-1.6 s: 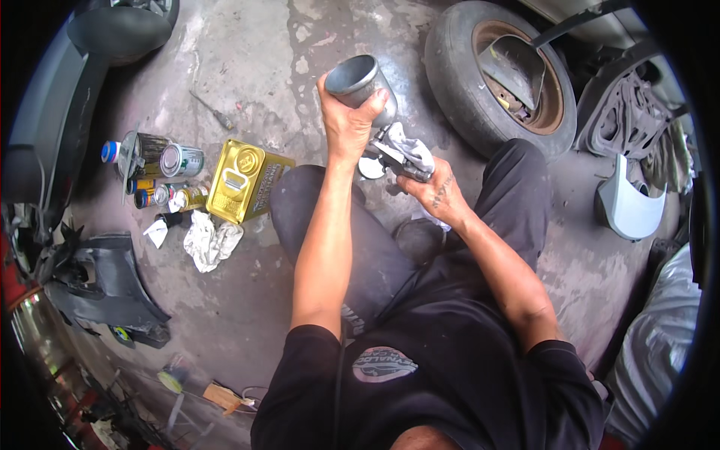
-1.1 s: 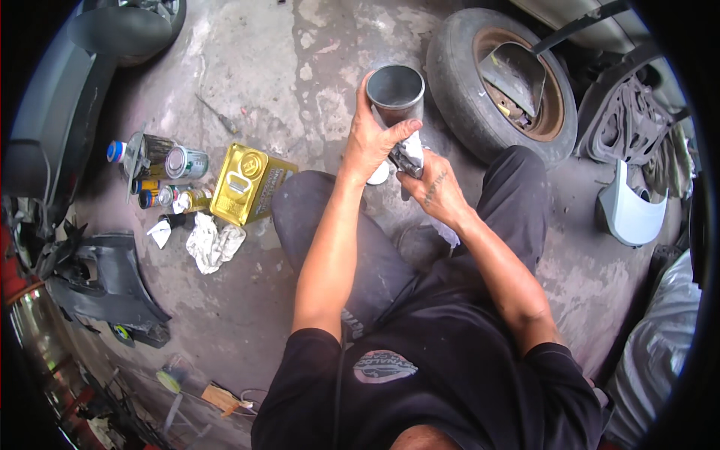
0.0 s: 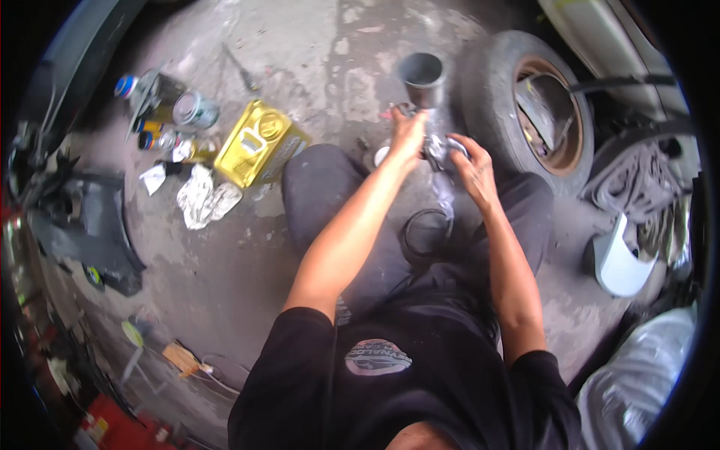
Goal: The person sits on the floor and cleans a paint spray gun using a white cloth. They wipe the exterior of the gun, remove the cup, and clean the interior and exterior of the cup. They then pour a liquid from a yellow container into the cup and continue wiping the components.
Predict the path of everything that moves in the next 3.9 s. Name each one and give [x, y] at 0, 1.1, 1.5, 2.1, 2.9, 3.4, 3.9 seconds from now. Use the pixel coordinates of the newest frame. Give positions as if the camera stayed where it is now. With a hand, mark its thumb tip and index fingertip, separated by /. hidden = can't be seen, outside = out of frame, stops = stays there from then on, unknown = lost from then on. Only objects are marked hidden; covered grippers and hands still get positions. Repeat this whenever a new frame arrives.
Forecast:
metal paint spray gun with cup: [425, 107] [456, 144] [458, 134] stops
white wiping cloth: [443, 151] [456, 171] [460, 179] [397, 119] [404, 135] [429, 128] [428, 132]
yellow paint thinner can: [260, 145] [271, 142] [279, 134] [362, 153] [403, 165] [432, 134] [422, 126]
left hand: [427, 114]/[409, 108] [269, 169]/[241, 116] [268, 159]/[268, 102] [331, 164]/[377, 137] [391, 171]/[415, 150] [438, 132]/[449, 117] [432, 124]/[437, 112]
right hand: [454, 155]/[450, 138] [451, 185]/[463, 172] [474, 150]/[464, 150] [391, 126]/[386, 110] [406, 132]/[401, 124] [440, 126]/[434, 123] [439, 128]/[434, 125]

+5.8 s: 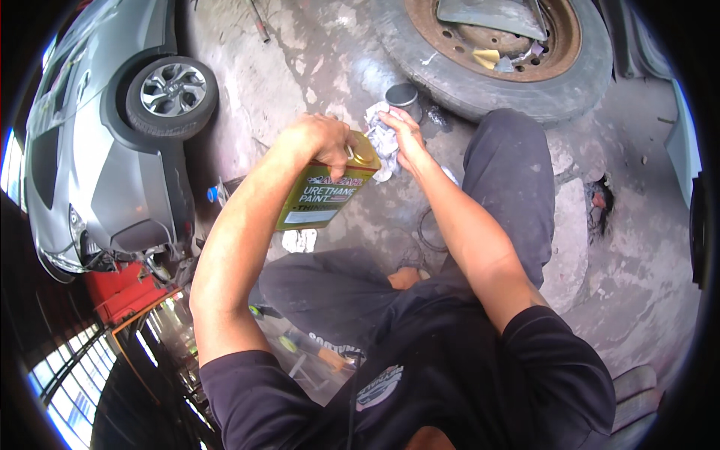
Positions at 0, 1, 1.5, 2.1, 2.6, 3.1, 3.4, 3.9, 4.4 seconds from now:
metal paint spray gun with cup: [407, 109] [407, 109] [407, 109] [407, 109] [407, 109] [413, 121] [381, 132] [355, 151] [342, 171]
white wiping cloth: [382, 139] [376, 159] [374, 147] [417, 103] [494, 136] [456, 176] [455, 157] [442, 164] [426, 169]
yellow paint thinner can: [328, 182] [317, 194] [319, 180] [300, 210] stops
round white cup lid: [380, 168] [380, 168] [380, 168] [380, 168] [380, 168] [387, 161] [344, 118] [329, 138] [312, 149]
left hand: [331, 177]/[352, 148] [323, 208]/[331, 180] [302, 207]/[316, 173] [300, 223]/[271, 201] [340, 173]/[328, 151] [398, 164]/[379, 144] [361, 124]/[338, 107] [345, 146]/[327, 125] [345, 157]/[306, 135]
right hand: [380, 117]/[384, 107] [367, 147]/[364, 137] [372, 132]/[368, 122] [427, 106]/[417, 90] [445, 150]/[452, 135] [432, 155]/[438, 136] [415, 169]/[416, 157] [399, 186]/[398, 171] [389, 191]/[386, 179]

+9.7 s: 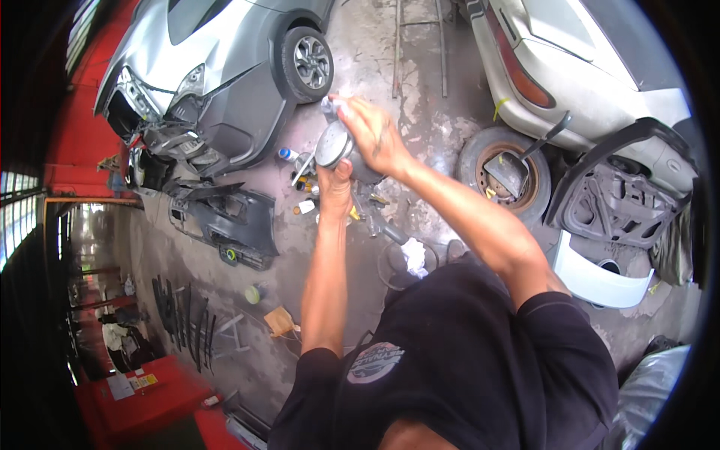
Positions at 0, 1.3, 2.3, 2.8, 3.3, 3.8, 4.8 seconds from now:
metal paint spray gun with cup: [361, 171] [344, 186] [338, 188] [353, 173] [334, 199] [332, 185] [356, 206]
white wiping cloth: [332, 108] [338, 129] [336, 152] [371, 152] [336, 184] [348, 164] [396, 203]
round white cup lid: [332, 143] [312, 158] [304, 152] [338, 145] [311, 164] [313, 159] [320, 166]
left hand: [347, 163]/[342, 130] [325, 177]/[311, 140] [327, 169]/[312, 141] [341, 174]/[322, 149] [314, 178]/[311, 155] [296, 177]/[303, 155] [337, 185]/[302, 157]
right hand: [341, 121]/[337, 104] [347, 156]/[343, 134] [346, 156]/[335, 136] [362, 159]/[361, 132] [344, 189]/[340, 154] [335, 182]/[329, 146] [373, 186]/[356, 174]

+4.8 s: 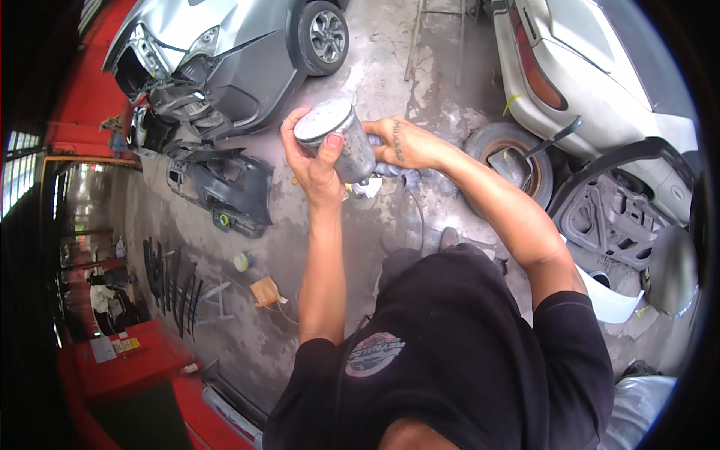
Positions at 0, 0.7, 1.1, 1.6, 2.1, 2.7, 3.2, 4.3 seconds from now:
metal paint spray gun with cup: [356, 163] [346, 166] [327, 143] [329, 140] [328, 147] [322, 148] [312, 151] [367, 102]
white wiping cloth: [396, 171] [367, 172] [379, 165] [398, 141] [383, 160] [377, 157] [379, 161] [372, 151]
round white cup lid: [323, 119] [314, 122] [279, 101] [278, 92] [287, 99] [278, 100] [267, 107] [331, 58]
left hand: [338, 137]/[306, 110] [322, 137]/[300, 111] [273, 109]/[269, 98] [275, 96]/[272, 85] [280, 110]/[275, 93] [260, 118]/[279, 91] [251, 127]/[271, 100] [344, 139]/[351, 122]
right hand: [374, 150]/[358, 138] [365, 151]/[353, 137] [363, 150]/[358, 128] [404, 106]/[389, 111] [382, 159]/[359, 128] [376, 146]/[374, 133] [377, 151]/[361, 127] [364, 148]/[358, 141]

